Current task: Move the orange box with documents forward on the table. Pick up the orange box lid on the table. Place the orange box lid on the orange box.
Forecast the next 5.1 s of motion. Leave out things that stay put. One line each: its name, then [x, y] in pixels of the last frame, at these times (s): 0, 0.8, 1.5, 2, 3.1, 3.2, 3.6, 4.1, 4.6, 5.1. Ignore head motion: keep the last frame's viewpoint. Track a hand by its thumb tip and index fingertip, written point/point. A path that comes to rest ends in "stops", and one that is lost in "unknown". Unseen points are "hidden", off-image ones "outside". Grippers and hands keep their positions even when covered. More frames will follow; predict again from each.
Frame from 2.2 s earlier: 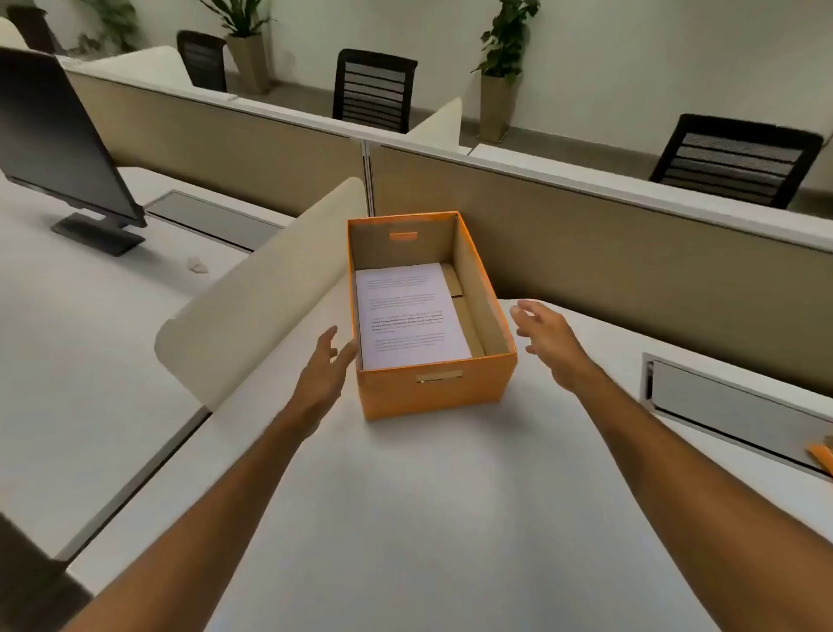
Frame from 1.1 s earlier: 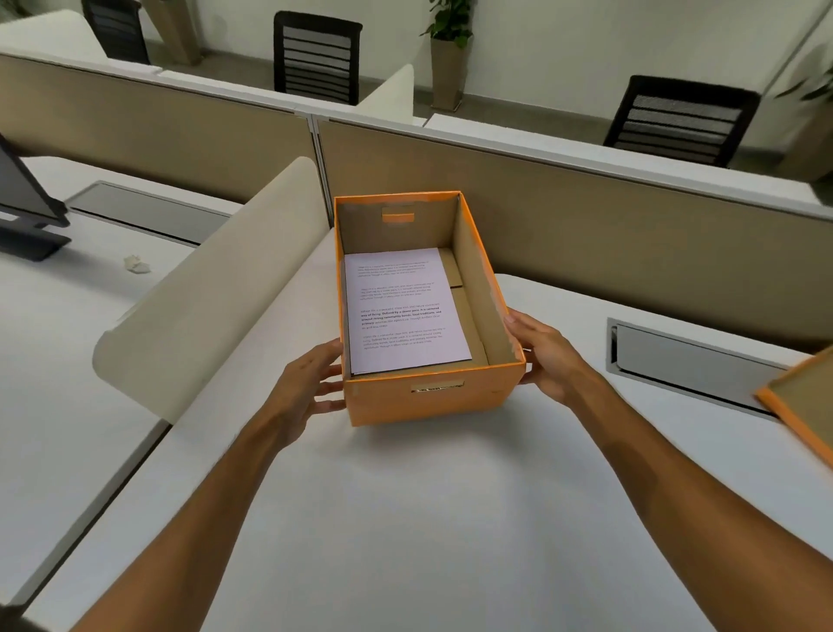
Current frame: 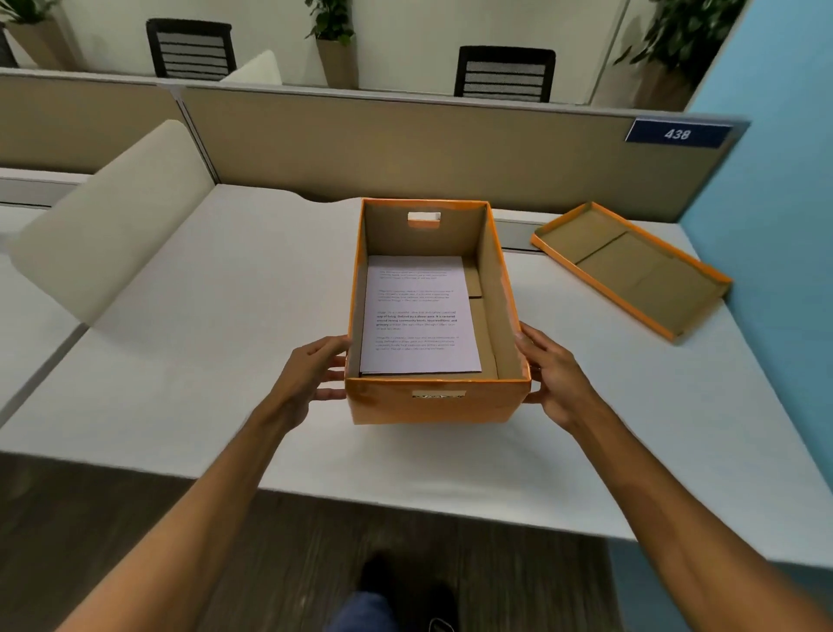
orange cardboard box: [433, 313] [454, 354] [420, 343] stops
orange box lid: [630, 270] [630, 270] [630, 270] [630, 270] [581, 286] [581, 286] [578, 282] [579, 257] [609, 187] [654, 194]
left hand: [353, 335]/[362, 340] [367, 375]/[377, 381] [497, 380]/[486, 334] [651, 356]/[635, 320] [639, 309]/[617, 311] [640, 309]/[622, 313] [646, 290]/[642, 293] [667, 269]/[651, 266] [736, 260]/[705, 250] [774, 257]/[720, 246]
right hand: [517, 333]/[512, 321] [536, 394]/[532, 380] [592, 403]/[593, 386] [722, 377]/[716, 362] [686, 318]/[683, 323] [684, 321]/[685, 321] [683, 306]/[687, 307] [676, 295]/[697, 272] [705, 286]/[722, 271] [815, 287]/[831, 278]

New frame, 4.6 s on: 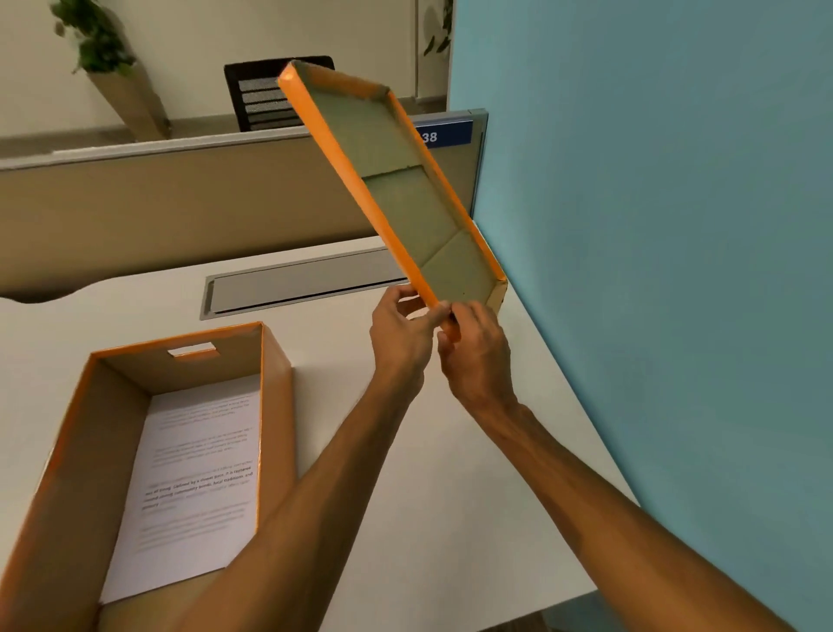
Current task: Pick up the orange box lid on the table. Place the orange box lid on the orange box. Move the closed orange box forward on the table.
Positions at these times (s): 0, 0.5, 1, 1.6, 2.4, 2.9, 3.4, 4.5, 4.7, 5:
orange box lid: [397, 198] [442, 216] [407, 281] [168, 425] [144, 486] [159, 481] [163, 476] [209, 476] stops
left hand: [447, 299]/[423, 290] [437, 316]/[407, 300] [272, 411]/[294, 408] outside outside outside outside [50, 400]/[75, 402] [54, 402]/[81, 404] [45, 404]/[77, 407]
right hand: [434, 331]/[446, 309] [495, 334]/[507, 320] [512, 420]/[513, 367] [260, 579]/[291, 515] [237, 612]/[256, 556] [242, 600]/[270, 541] [240, 551]/[273, 504] [240, 343]/[253, 348] [245, 344]/[258, 351] [242, 341]/[254, 356]

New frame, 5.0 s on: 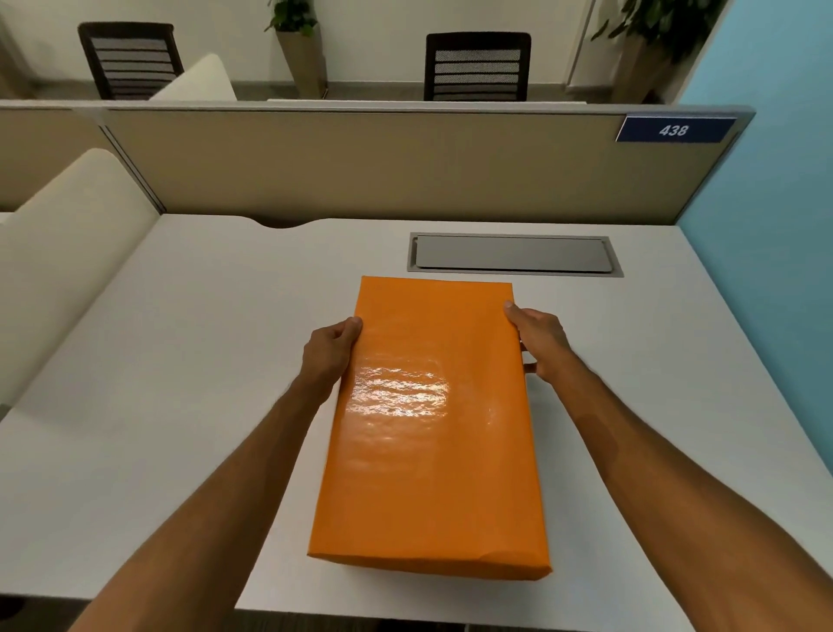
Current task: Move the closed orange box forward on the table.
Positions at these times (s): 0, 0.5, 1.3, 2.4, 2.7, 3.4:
orange cardboard box: [432, 450] [432, 450] [437, 438] [268, 331] [216, 308] [196, 284]
orange box lid: [433, 414] [433, 413] [428, 416] [221, 278] [158, 251] [141, 225]
left hand: [357, 315]/[360, 323] [350, 377]/[342, 357] [344, 434]/[332, 399] [138, 297]/[139, 278] [82, 268]/[88, 254] [74, 234]/[82, 225]
right hand: [507, 300]/[502, 315] [521, 372]/[522, 369] [509, 452]/[526, 409] [280, 295]/[315, 272] [207, 259]/[247, 246] [181, 235]/[217, 227]

